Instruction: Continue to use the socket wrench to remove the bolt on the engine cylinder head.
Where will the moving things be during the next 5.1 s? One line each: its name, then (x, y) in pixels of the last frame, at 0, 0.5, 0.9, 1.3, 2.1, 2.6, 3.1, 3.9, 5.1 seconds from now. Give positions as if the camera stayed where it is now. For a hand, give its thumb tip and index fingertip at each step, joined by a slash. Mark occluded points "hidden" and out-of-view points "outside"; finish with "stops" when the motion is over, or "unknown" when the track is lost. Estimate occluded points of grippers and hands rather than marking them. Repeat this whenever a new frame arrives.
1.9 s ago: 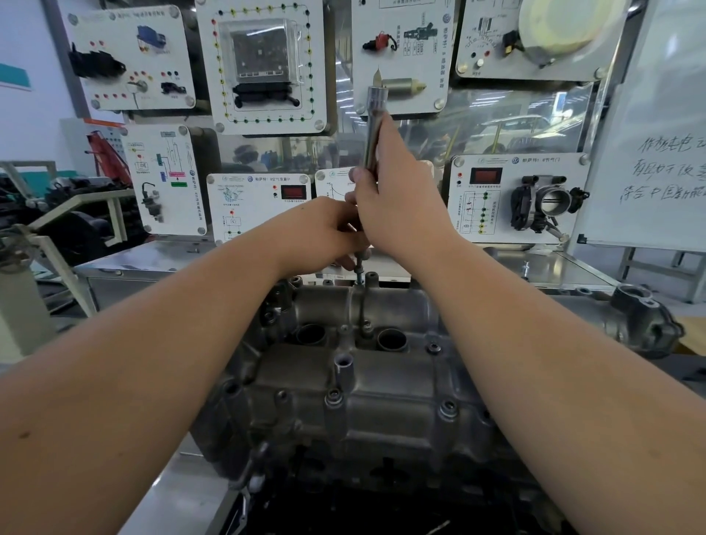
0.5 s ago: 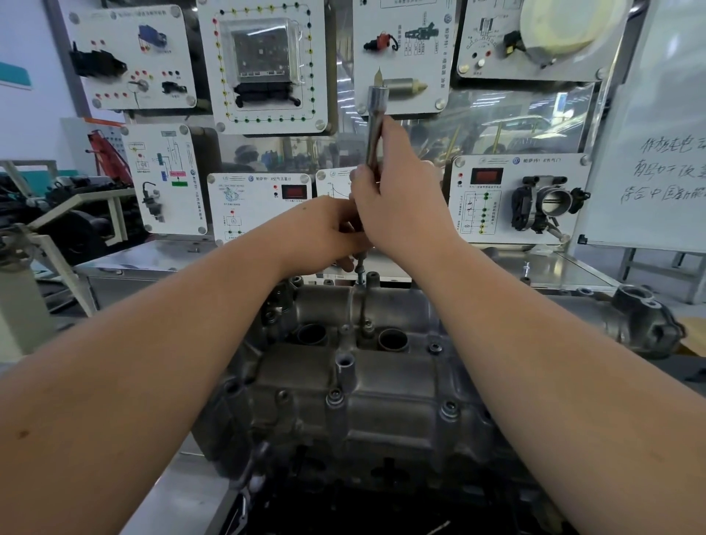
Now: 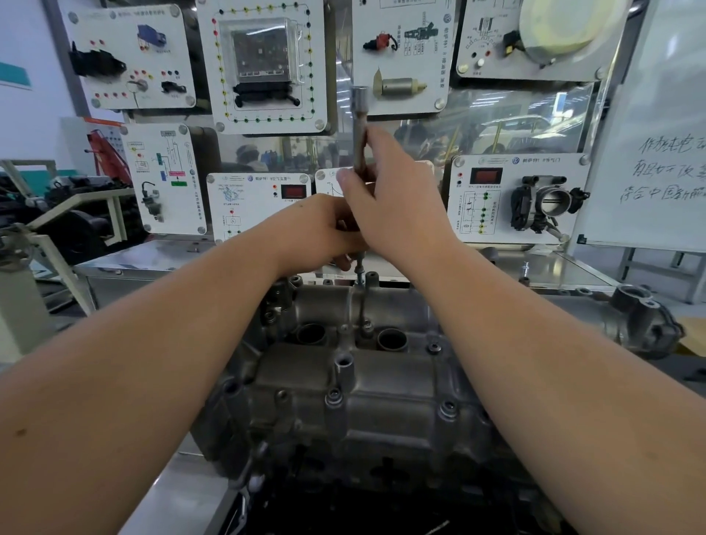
right hand: (348, 166)/(353, 134) (349, 164)/(358, 134) (349, 161)/(372, 104) (359, 163)/(365, 128) (365, 160)/(366, 160) (363, 157)/(365, 145) (358, 158)/(370, 114) (359, 160)/(361, 160) (348, 159)/(355, 151)

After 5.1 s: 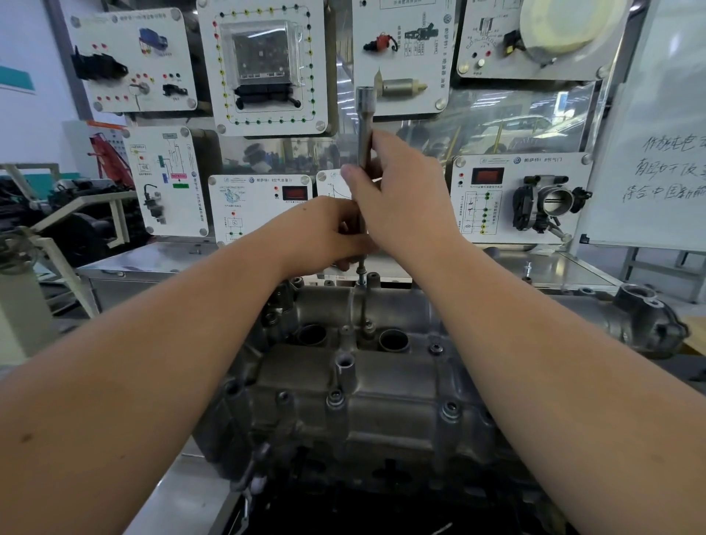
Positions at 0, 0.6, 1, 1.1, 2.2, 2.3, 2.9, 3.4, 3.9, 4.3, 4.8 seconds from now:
right hand: (349, 160)/(355, 152) (359, 157)/(367, 139) (357, 159)/(359, 153) (362, 157)/(364, 147) (354, 162)/(363, 127) (356, 161)/(363, 151) (369, 166)/(371, 162) (364, 167)/(392, 97) (360, 165)/(366, 137) (359, 165)/(363, 149) (350, 165)/(360, 123)

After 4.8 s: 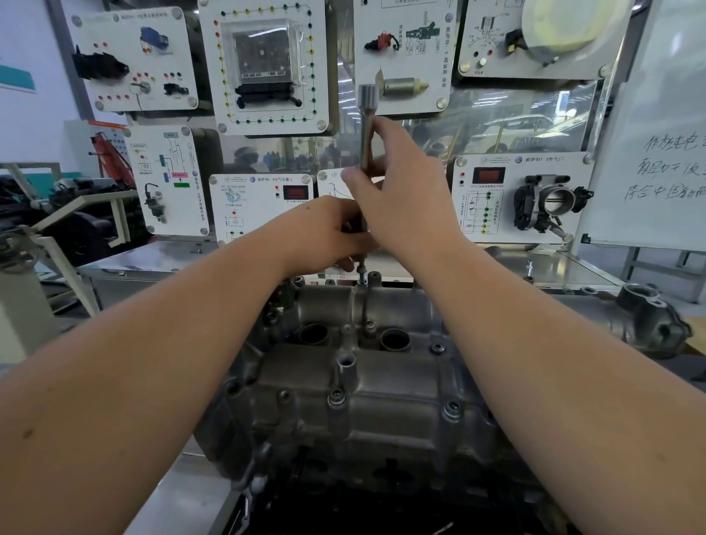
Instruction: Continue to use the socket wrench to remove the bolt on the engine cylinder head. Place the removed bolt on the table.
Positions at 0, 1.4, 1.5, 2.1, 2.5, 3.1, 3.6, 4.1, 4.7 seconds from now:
long steel socket wrench extension: (365, 175) (363, 176) (373, 176) (359, 176) (315, 157) (331, 162) (416, 174) hidden hidden
dark metal bolt: hidden hidden hidden hidden hidden (368, 215) (474, 234) hidden hidden
left hand: (378, 236)/(375, 242) (379, 232)/(377, 237) (375, 228)/(382, 236) (371, 224)/(373, 242) (347, 187)/(344, 210) (355, 202)/(344, 224) (436, 218)/(421, 239) unknown
right hand: (352, 164)/(362, 121) (359, 166)/(356, 160) (371, 168)/(369, 164) (342, 148)/(342, 160) (349, 263)/(369, 268) (381, 186)/(379, 198) (490, 242)/(499, 241) unknown

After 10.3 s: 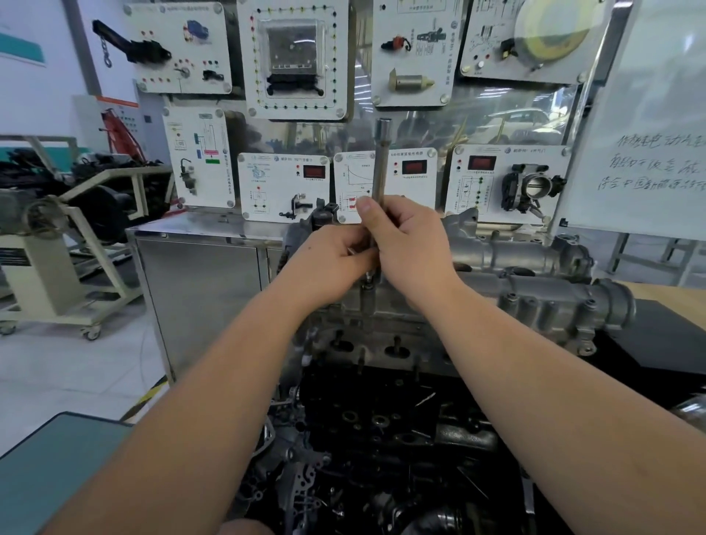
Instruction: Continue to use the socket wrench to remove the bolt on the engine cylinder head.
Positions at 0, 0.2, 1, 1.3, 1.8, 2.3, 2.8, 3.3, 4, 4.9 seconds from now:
long steel socket wrench extension: (377, 202) (372, 198) (368, 196) (367, 199) (368, 200) (367, 191) (358, 200) (355, 197) (368, 204) (376, 200)
left hand: (374, 248)/(375, 261) (372, 247)/(377, 262) (372, 241)/(372, 262) (377, 243)/(379, 262) (370, 246)/(384, 239) (369, 236)/(382, 233) (307, 165)/(293, 134) (342, 122)/(359, 110) (367, 168)/(392, 171) (384, 181)/(389, 174)
right hand: (360, 198)/(371, 236) (355, 204)/(364, 239) (358, 219)/(359, 237) (368, 89)/(345, 145) (357, 109)/(362, 149) (354, 188)/(381, 224) (349, 231)/(365, 257) (349, 246)/(361, 272) (354, 256)/(381, 278) (362, 265)/(386, 271)

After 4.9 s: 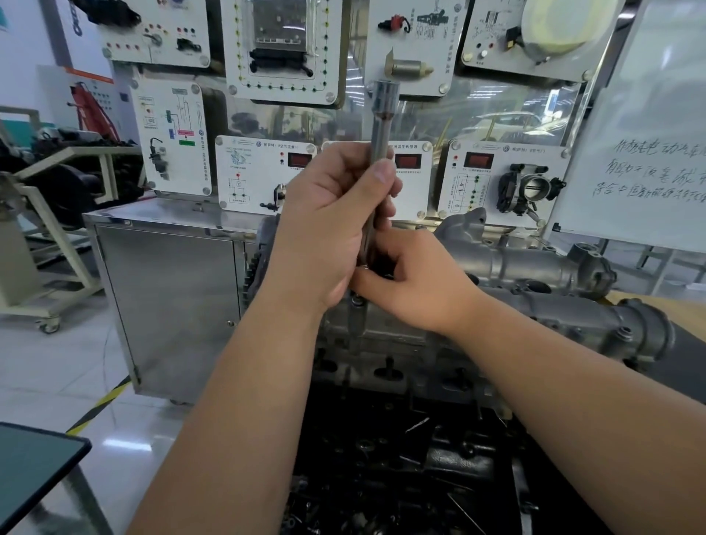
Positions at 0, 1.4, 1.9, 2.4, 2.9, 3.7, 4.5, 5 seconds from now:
left hand: (386, 168)/(394, 159) (368, 172)/(401, 179) (378, 177)/(392, 187) (374, 178)/(379, 184) (380, 184)/(374, 188) (382, 188)/(400, 195) (367, 188)/(402, 194) (368, 183)/(401, 187)
right hand: (352, 272)/(381, 280) (350, 253)/(373, 286) (350, 244)/(379, 277) (349, 244)/(377, 264) (347, 247)/(378, 265) (350, 241)/(377, 266) (349, 242)/(375, 269) (352, 239)/(369, 264)

